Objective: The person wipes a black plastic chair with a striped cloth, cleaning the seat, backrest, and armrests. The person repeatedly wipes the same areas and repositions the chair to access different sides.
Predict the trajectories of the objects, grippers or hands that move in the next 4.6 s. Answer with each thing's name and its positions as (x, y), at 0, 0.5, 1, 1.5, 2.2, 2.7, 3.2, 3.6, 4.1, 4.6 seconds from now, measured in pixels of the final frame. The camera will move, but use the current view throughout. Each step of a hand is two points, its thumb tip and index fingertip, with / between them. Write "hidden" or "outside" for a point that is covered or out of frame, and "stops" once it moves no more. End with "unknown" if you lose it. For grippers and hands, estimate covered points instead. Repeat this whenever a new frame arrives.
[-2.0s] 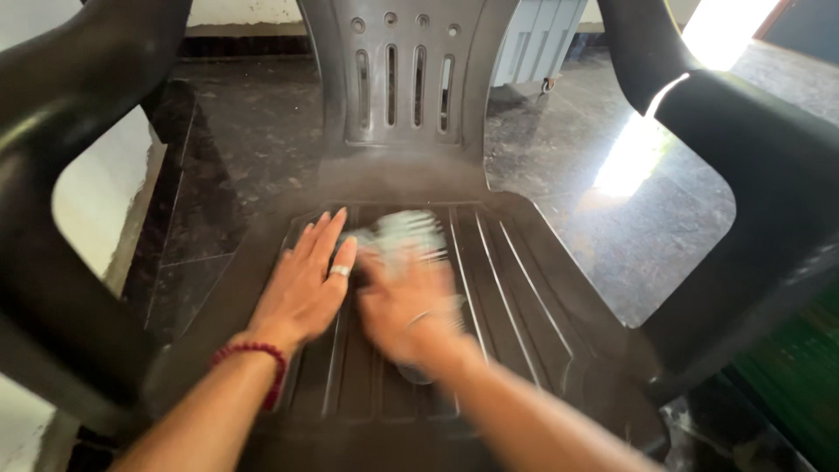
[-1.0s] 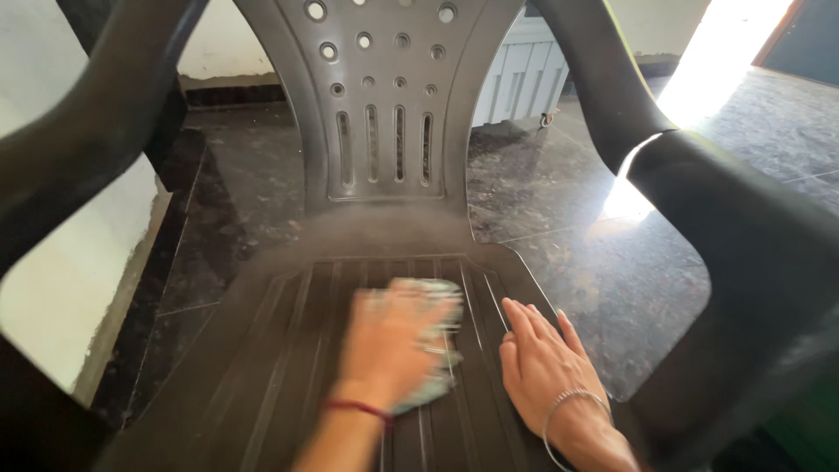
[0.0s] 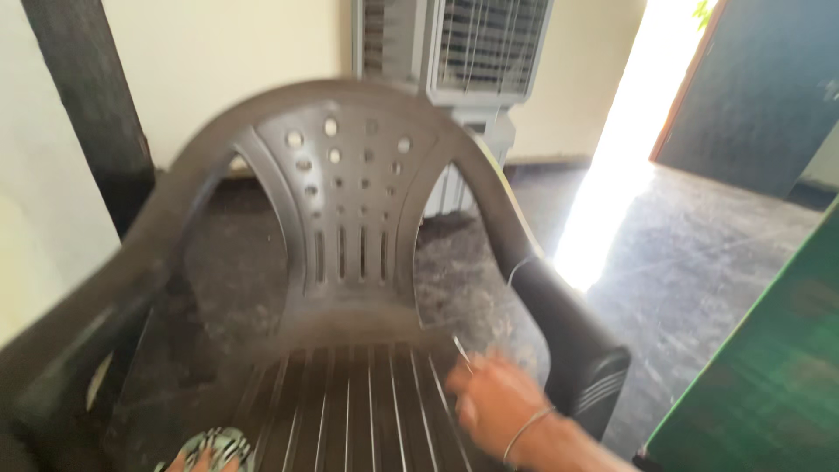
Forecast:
black plastic chair: (351, 321) (345, 309) (343, 298) (258, 351) (316, 330) (327, 318) (350, 320) (270, 365) (279, 324) (295, 328)
green striped cloth: (212, 448) (51, 322) (169, 354) (529, 359) (559, 322) (513, 403) (542, 378) outside (472, 205) (514, 234)
left hand: (358, 461)/(369, 412) (57, 340)/(80, 299) (163, 294)/(165, 251) (539, 109)/(579, 152) (500, 331)/(454, 322) (535, 451)/(440, 389) outside/(338, 466) outside/(7, 418) (458, 222)/(427, 279) (527, 219)/(476, 327)
right hand: (474, 403)/(463, 391) (540, 355)/(570, 276) (528, 369)/(606, 316) (513, 375)/(509, 261) (540, 287)/(547, 219) (536, 388)/(484, 349) (502, 311)/(506, 298) (341, 400)/(360, 357) (513, 195)/(480, 154) (538, 262)/(517, 213)

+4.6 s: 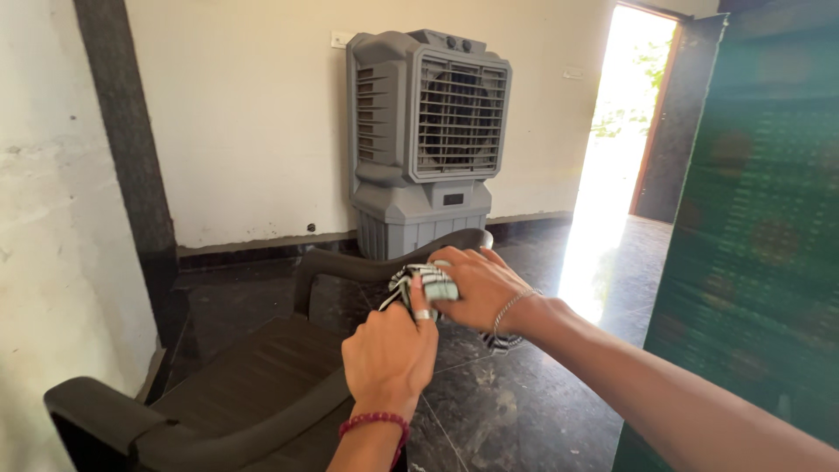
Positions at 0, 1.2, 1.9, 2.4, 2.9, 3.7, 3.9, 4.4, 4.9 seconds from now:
black plastic chair: (308, 367) (349, 392) (319, 394) (317, 423) (325, 408) (321, 400) (323, 396) (319, 397) (333, 424)
green striped cloth: (426, 288) (436, 280) (351, 294) (334, 297) (487, 328) (388, 256) (340, 186) (452, 293) (310, 327)
left hand: (417, 281)/(409, 336) (355, 278)/(342, 324) (303, 285)/(299, 300) (300, 278)/(287, 295) (286, 290)/(285, 327) (286, 272)/(289, 327) (285, 278)/(290, 328) (285, 289)/(284, 333) (232, 204)/(284, 231)
right hand: (434, 301)/(431, 278) (423, 269)/(440, 278) (348, 302)/(366, 305) (315, 308)/(361, 316) (445, 282)/(458, 301) (378, 240)/(396, 261) (350, 181)/(363, 197) (439, 286)/(453, 304) (297, 261)/(302, 282)

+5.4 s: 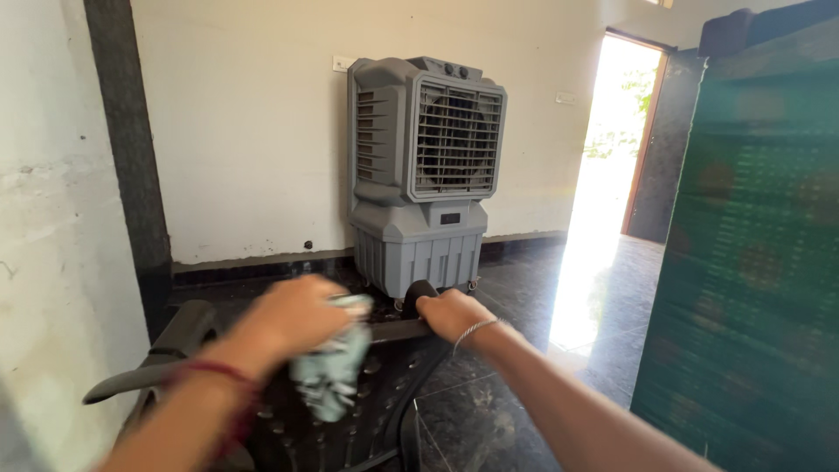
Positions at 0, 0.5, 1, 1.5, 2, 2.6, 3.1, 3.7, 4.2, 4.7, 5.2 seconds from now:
black plastic chair: (328, 422) (323, 408) (322, 404) (336, 423) (323, 424) (318, 426) (338, 426) (334, 421) (319, 408) (316, 417) (318, 409)
green striped cloth: (333, 361) (332, 339) (185, 363) (375, 351) (289, 356) (159, 391) (374, 354) (397, 277) (415, 308) (325, 330) (374, 308)
left hand: (345, 315)/(334, 324) (331, 318)/(319, 326) (223, 317)/(217, 346) (374, 306)/(365, 301) (302, 327)/(296, 337) (179, 342)/(188, 354) (369, 305)/(359, 307) (374, 209)/(394, 246) (317, 296)/(296, 327) (279, 323)/(277, 338) (280, 319)/(271, 332)
right hand: (425, 306)/(429, 325) (424, 301)/(428, 326) (425, 297)/(424, 324) (427, 290)/(431, 311) (425, 292)/(426, 314) (424, 298)/(423, 317) (430, 283)/(422, 307) (386, 208)/(384, 218) (412, 284)/(411, 293) (322, 313)/(337, 299) (365, 305)/(362, 300)

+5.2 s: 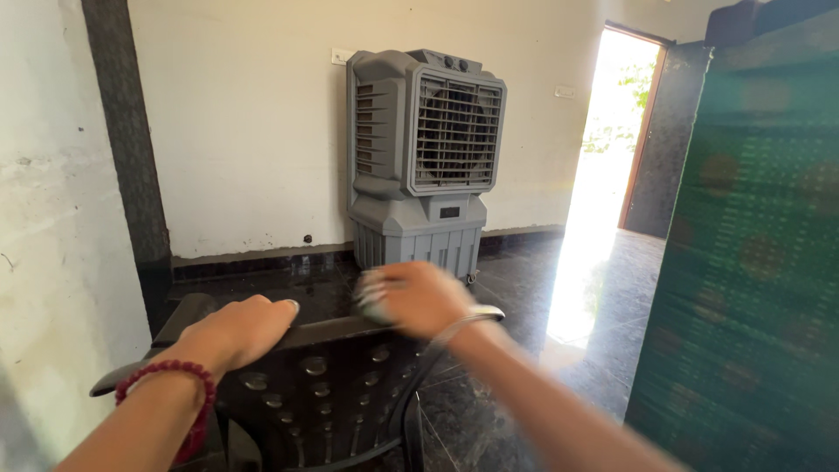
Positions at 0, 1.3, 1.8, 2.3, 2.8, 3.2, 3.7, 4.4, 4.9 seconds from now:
black plastic chair: (321, 400) (330, 423) (325, 420) (301, 450) (323, 409) (320, 410) (319, 403) (317, 411) (315, 418)
green striped cloth: (378, 299) (460, 291) (386, 291) (356, 334) (413, 294) (335, 304) (423, 322) (394, 302) (331, 342)
left hand: (282, 310)/(273, 324) (269, 299)/(248, 313) (260, 298)/(238, 313) (250, 305)/(254, 321) (249, 304)/(243, 327) (241, 305)/(244, 343) (242, 304)/(239, 334) (243, 305)/(244, 340) (318, 255)/(317, 279)
right hand: (369, 296)/(366, 291) (457, 285)/(444, 282) (384, 312)/(374, 291) (252, 334)/(259, 304) (407, 282)/(401, 288) (333, 301)/(338, 316) (306, 303)/(330, 329) (398, 288)/(393, 298) (342, 234)/(337, 235)

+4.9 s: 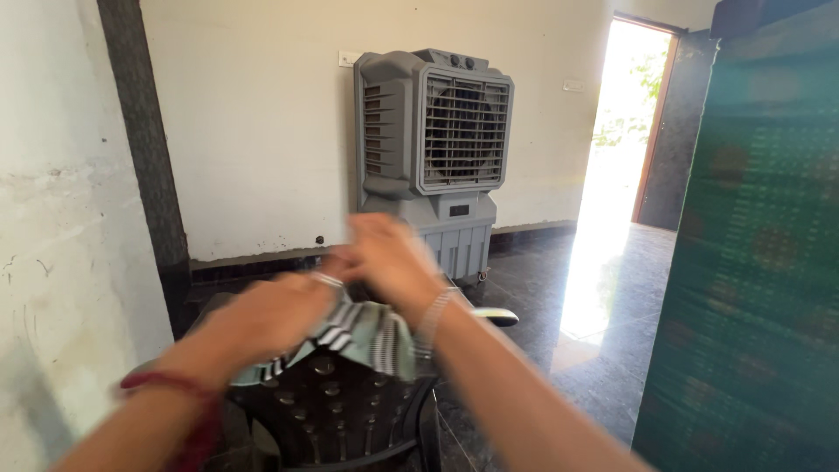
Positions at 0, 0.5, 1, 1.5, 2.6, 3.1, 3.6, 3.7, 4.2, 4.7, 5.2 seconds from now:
black plastic chair: (334, 406) (340, 387) (312, 388) (330, 398) (383, 395) (337, 396) (334, 402) (331, 394) (340, 389) (343, 373) (329, 367)
green striped cloth: (347, 334) (262, 317) (415, 298) (254, 316) (347, 305) (320, 305) (263, 324) (262, 323) (404, 291) (328, 288) (464, 287)
left hand: (334, 250)/(333, 274) (272, 299)/(269, 316) (436, 294)/(411, 295) (267, 300)/(255, 334) (374, 326)/(355, 297) (330, 297)/(327, 308) (263, 324)/(274, 338) (260, 324)/(266, 335) (399, 297)/(389, 304) (356, 305)/(299, 200) (316, 264)/(325, 304)
right hand: (356, 230)/(351, 231) (449, 284)/(443, 311) (447, 284)/(451, 308) (448, 289)/(443, 314) (450, 288)/(445, 311) (448, 286)/(443, 309) (449, 286)/(445, 313) (447, 285)/(443, 312) (447, 279)/(443, 308) (309, 272)/(310, 226) (453, 285)/(456, 296)

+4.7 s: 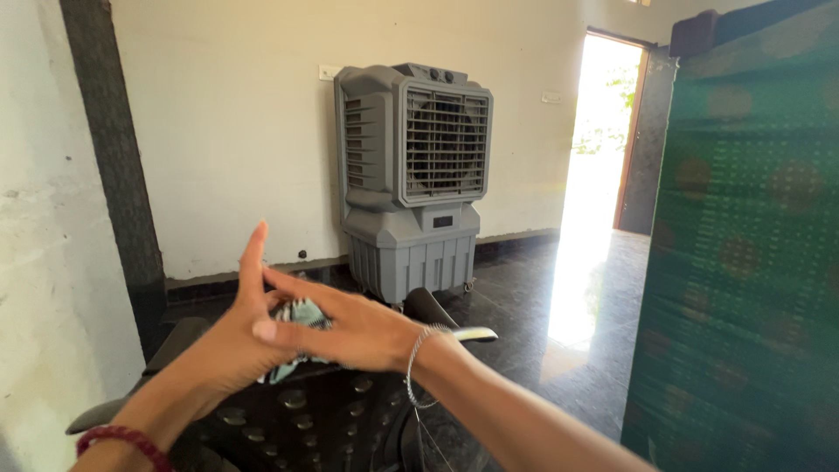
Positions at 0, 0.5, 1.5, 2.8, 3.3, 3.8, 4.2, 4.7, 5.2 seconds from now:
black plastic chair: (312, 422) (299, 412) (311, 440) (301, 458) (306, 458) (304, 455) outside outside (301, 471)
green striped cloth: (296, 328) (440, 314) (374, 331) (446, 320) (363, 323) (360, 331) (428, 330) (341, 353) (342, 353)
left hand: (327, 343)/(266, 234) (285, 300)/(297, 339) (287, 333)/(281, 363) (282, 333)/(272, 357) (276, 340)/(263, 376) (275, 339)/(263, 378) (277, 336)/(266, 354) stops
right hand: (271, 319)/(276, 263) (429, 315)/(433, 324) (372, 320)/(386, 348) (450, 313)/(451, 316) (354, 321)/(382, 342) (303, 342)/(338, 347) (411, 312)/(431, 333) (344, 351)/(350, 344) (325, 334)/(346, 344)

